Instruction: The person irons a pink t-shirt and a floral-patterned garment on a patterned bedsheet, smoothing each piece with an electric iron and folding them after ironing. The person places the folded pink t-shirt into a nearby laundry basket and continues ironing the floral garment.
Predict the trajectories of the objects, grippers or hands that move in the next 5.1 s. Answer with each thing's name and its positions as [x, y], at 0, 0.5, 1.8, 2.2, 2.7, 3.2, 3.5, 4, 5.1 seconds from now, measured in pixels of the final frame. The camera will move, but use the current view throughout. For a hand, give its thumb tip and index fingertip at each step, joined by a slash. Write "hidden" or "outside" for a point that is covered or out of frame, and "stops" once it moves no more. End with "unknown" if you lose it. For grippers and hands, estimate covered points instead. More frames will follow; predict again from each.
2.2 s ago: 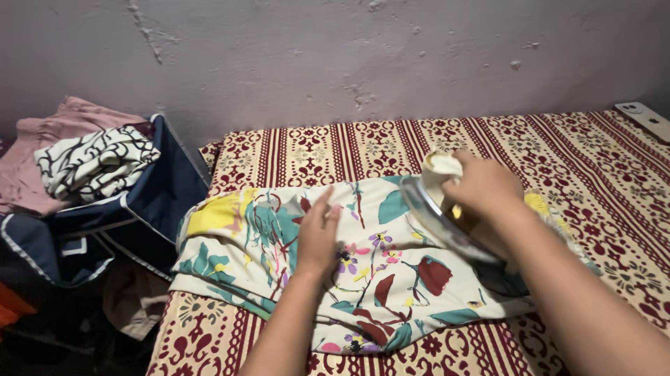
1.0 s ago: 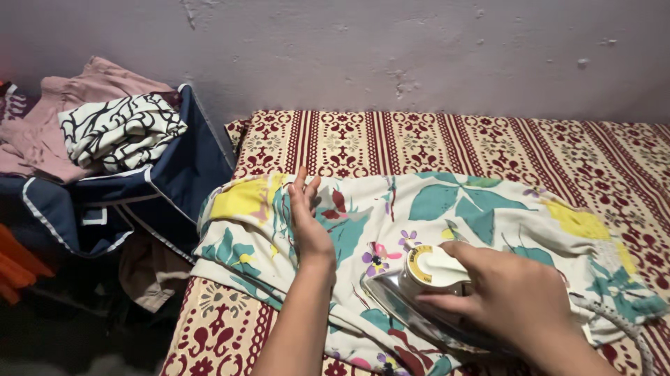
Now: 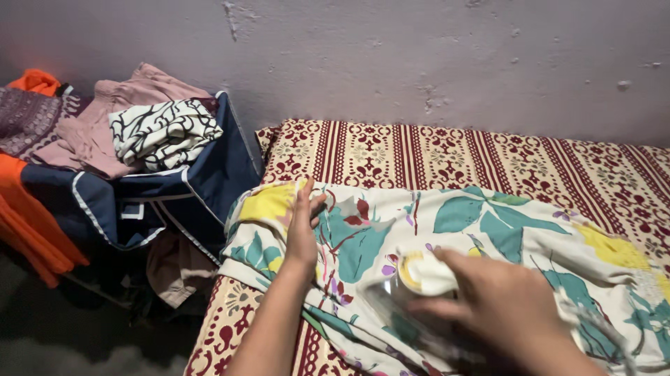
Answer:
white electric iron: [440, 311] [409, 206] [414, 307] [410, 303] [393, 204] [478, 326] [486, 200] [520, 315] [518, 317]
left hand: [298, 194]/[310, 178] [312, 206]/[318, 180] [261, 202]/[284, 182] [259, 206]/[287, 180] [281, 209]/[301, 188] [378, 255]/[372, 218] [387, 269]/[371, 228] [390, 261]/[371, 236] [415, 217]/[406, 199]
right hand: [417, 304]/[436, 250] [377, 192]/[400, 159] [406, 309]/[413, 253] [404, 300]/[411, 254] [363, 196]/[384, 160] [469, 325]/[485, 268] [459, 176]/[483, 153] [509, 310]/[533, 263] [505, 304]/[541, 269]

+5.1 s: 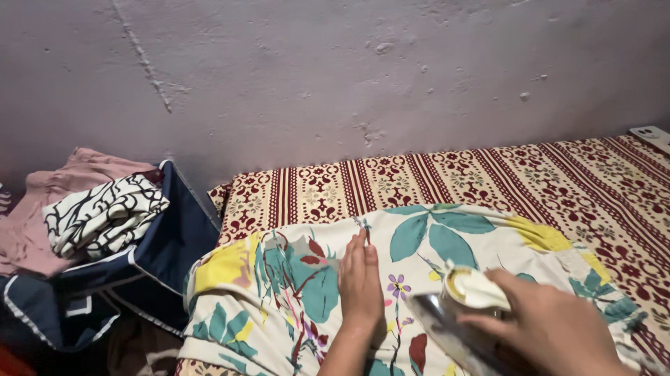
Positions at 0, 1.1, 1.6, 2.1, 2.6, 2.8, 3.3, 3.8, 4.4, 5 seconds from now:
white electric iron: [482, 326] [419, 329] [393, 244] [353, 288] [340, 270] [338, 348] [300, 227] [346, 352] [307, 230] [407, 321]
white floral-patterned garment: [403, 298] [403, 298] [403, 298] [403, 298] [390, 294] [382, 295] [363, 292] [370, 294] [361, 297] [374, 298]
left hand: [372, 249]/[363, 231] [277, 273]/[281, 248] [308, 249]/[283, 232] [245, 278]/[223, 245] [207, 280]/[188, 259] [201, 286]/[178, 265] [224, 299]/[190, 280] [224, 309]/[188, 288] [190, 339]/[160, 311] [277, 306]/[268, 297]
right hand: [466, 316]/[492, 274] [406, 326]/[417, 275] [363, 237]/[378, 201] [330, 285]/[347, 248] [311, 274]/[323, 231] [317, 358]/[323, 292] [266, 224]/[293, 192] [328, 365]/[329, 296] [271, 225]/[296, 194] [391, 319]/[401, 265]

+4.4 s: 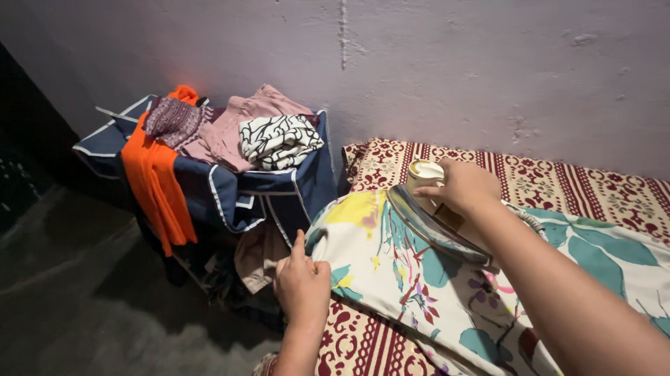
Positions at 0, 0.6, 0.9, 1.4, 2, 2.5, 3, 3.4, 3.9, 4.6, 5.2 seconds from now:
white electric iron: [442, 214] [532, 338] [551, 263] [452, 341] [418, 259] [463, 309] [480, 286] [581, 347] [601, 273] [530, 248] outside
white floral-patterned garment: [497, 292] [504, 300] [517, 307] stops
left hand: [318, 264]/[301, 233] [397, 269]/[391, 258] [380, 249]/[375, 247] [238, 238]/[202, 244] [300, 229]/[296, 205] [348, 234]/[352, 207] [378, 235]/[369, 218] [466, 256]/[443, 223] [477, 270]/[453, 233] [448, 245]/[442, 223] [477, 272]/[478, 241]
right hand: [412, 197]/[441, 178] [518, 328]/[539, 283] [520, 239]/[550, 221] [434, 341]/[442, 282] [398, 252]/[408, 216] [453, 303]/[466, 261] [459, 276]/[471, 236] [562, 326]/[593, 288] [571, 246]/[601, 223] [505, 227]/[538, 199] [621, 346]/[663, 309]

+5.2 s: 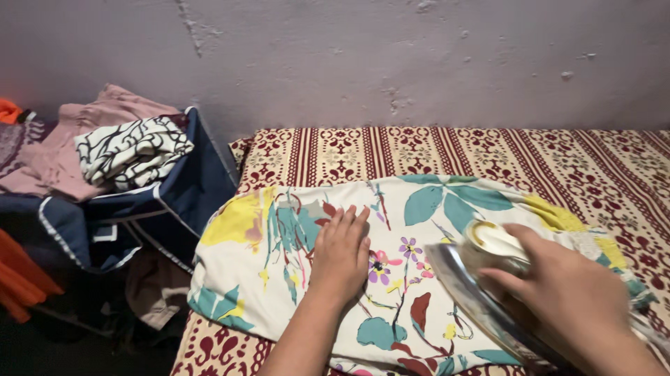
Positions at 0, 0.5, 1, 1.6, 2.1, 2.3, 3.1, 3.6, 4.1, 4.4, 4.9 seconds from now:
white electric iron: [502, 298] [524, 216] [493, 321] [429, 217] [425, 327] [399, 266] [451, 333] outside outside outside outside
white floral-patterned garment: [408, 274] [408, 274] [408, 274] [408, 274] [408, 274] [408, 274] [408, 274] [408, 274] [408, 274] [408, 274] [380, 250]
left hand: [369, 241]/[366, 210] [388, 249]/[378, 223] [374, 236]/[370, 217] [343, 215]/[344, 197] [270, 210]/[285, 192] [270, 212]/[285, 192] [341, 216]/[328, 198] [555, 275]/[526, 236] [652, 320]/[619, 249] [635, 309]/[610, 248] [566, 234]/[561, 229]
right hand: [487, 274]/[513, 231] [504, 187]/[541, 174] [480, 314]/[498, 264] [402, 207]/[430, 176] [415, 343]/[423, 280] [387, 265]/[406, 224] [439, 334]/[446, 275] outside outside outside outside

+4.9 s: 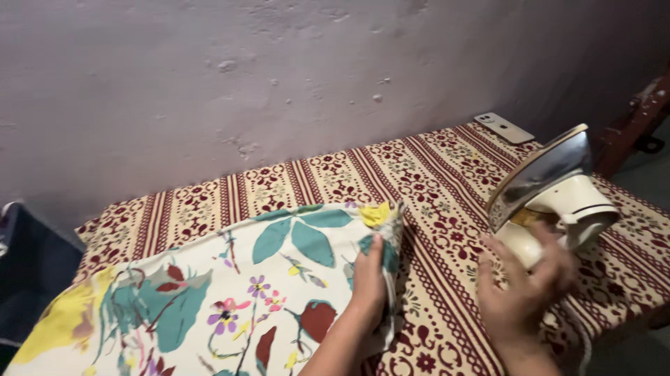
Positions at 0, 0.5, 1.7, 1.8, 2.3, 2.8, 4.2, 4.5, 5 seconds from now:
white floral-patterned garment: [225, 303] [194, 335] [320, 293] [320, 293] [333, 303] [340, 295] [310, 286] [310, 288] [321, 297]
left hand: [374, 232]/[381, 227] [93, 326]/[76, 332] [383, 296]/[356, 264] [378, 295]/[355, 263] [305, 367]/[302, 319] [184, 310]/[181, 280] [140, 265]/[114, 260] [140, 341]/[101, 305] [104, 372]/[90, 327]
right hand: [483, 253]/[483, 237] [306, 267]/[325, 251] [470, 296]/[501, 272] [463, 310]/[491, 273] [497, 290]/[511, 252] [280, 285]/[278, 270] [300, 274]/[304, 255] [276, 348]/[272, 308] [296, 353]/[293, 334]

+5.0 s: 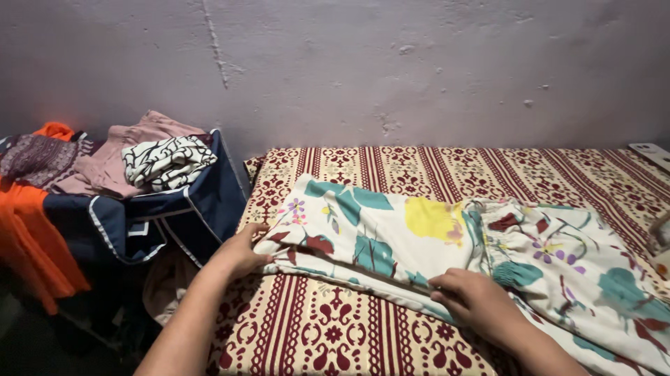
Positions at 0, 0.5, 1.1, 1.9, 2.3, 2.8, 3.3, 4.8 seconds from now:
white electric iron: [662, 242] [662, 242] [662, 242] [662, 242] [662, 242] [662, 242] [662, 242] [513, 253]
white floral-patterned garment: [461, 261] [464, 267] [474, 273] [471, 264] [462, 264] stops
left hand: [273, 260]/[267, 225] [281, 244]/[277, 237] [260, 265]/[269, 255] [378, 239]/[376, 229] [367, 212]/[358, 199] [332, 206]/[321, 189] [372, 206]/[368, 179] [394, 257]/[380, 226]
right hand: [435, 296]/[431, 281] [483, 324]/[479, 279] [521, 318]/[518, 296] [405, 277]/[393, 267] [461, 223]/[465, 205] [468, 228]/[478, 204] [509, 241]/[520, 218] [483, 215]/[512, 214]

